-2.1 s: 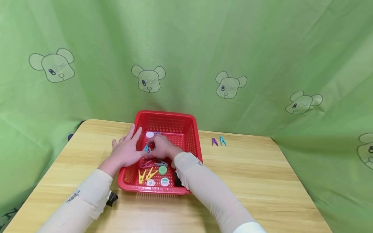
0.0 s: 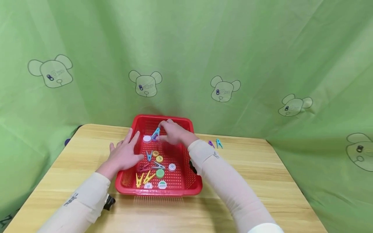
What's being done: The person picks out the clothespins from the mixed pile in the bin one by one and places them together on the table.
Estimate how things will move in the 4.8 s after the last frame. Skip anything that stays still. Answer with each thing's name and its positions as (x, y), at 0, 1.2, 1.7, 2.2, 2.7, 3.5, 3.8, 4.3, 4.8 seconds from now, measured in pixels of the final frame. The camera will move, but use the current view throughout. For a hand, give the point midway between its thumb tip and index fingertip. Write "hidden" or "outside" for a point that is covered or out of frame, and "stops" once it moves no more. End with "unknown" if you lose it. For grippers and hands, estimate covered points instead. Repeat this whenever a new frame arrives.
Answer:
turquoise clothespin: (156, 133) (181, 123) (193, 123) (205, 127) (215, 131) (223, 152) stops
right hand: (168, 133) (192, 125) (203, 124) (215, 128) (225, 132) (232, 151) stops

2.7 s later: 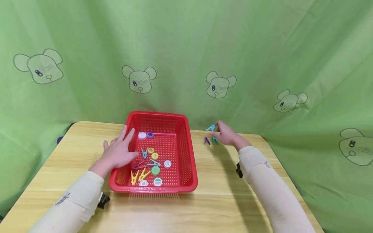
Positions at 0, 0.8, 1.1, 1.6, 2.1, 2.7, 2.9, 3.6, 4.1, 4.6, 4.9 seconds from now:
turquoise clothespin: (211, 128) (219, 148) (219, 148) (219, 148) (221, 148) (221, 147) (223, 146) (223, 140) stops
right hand: (221, 129) (228, 147) (230, 149) (230, 149) (231, 148) (230, 150) (232, 149) (233, 143) (233, 142) (234, 135) (229, 126)

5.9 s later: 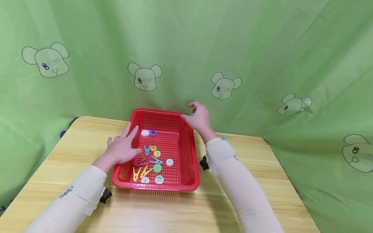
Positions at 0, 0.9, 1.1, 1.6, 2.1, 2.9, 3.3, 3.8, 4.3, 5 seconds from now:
light blue clothespin: (146, 150) (146, 150) (146, 150) (146, 150) (146, 150) (147, 150) (147, 150) (148, 146) (149, 141) (162, 131)
right hand: (195, 111) (160, 127) (159, 131) (157, 140) (155, 147) (154, 150) (154, 150) (154, 145) (157, 140) (169, 131)

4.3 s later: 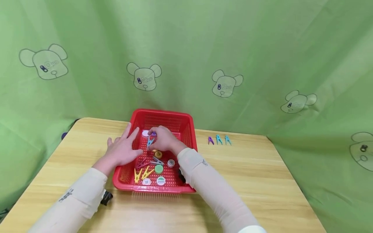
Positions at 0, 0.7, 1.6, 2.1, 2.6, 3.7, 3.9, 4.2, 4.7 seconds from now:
light blue clothespin: (150, 142) (162, 132) (186, 131) (204, 136) (214, 144) (212, 154) stops
right hand: (158, 141) (170, 131) (193, 132) (211, 136) (222, 143) (219, 154) (222, 157) (224, 161) (221, 161)

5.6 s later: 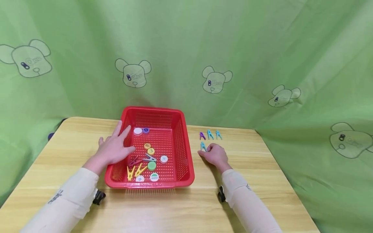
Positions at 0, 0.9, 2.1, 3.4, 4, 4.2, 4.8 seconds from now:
right hand: (212, 152) (213, 143) (175, 122) (148, 142) (149, 149) (149, 151) (149, 154)

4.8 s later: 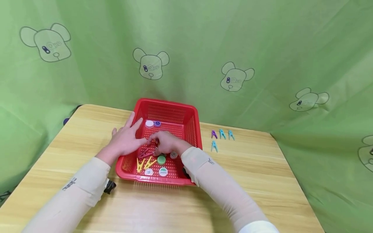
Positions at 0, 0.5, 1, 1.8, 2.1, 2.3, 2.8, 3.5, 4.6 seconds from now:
pink-red clothespin: (146, 153) (146, 153) (146, 153) (151, 142) (152, 138) (153, 135) (159, 125) (179, 111) (206, 113)
right hand: (160, 149) (159, 151) (159, 151) (162, 144) (165, 140) (168, 137) (174, 127) (194, 116) (218, 120)

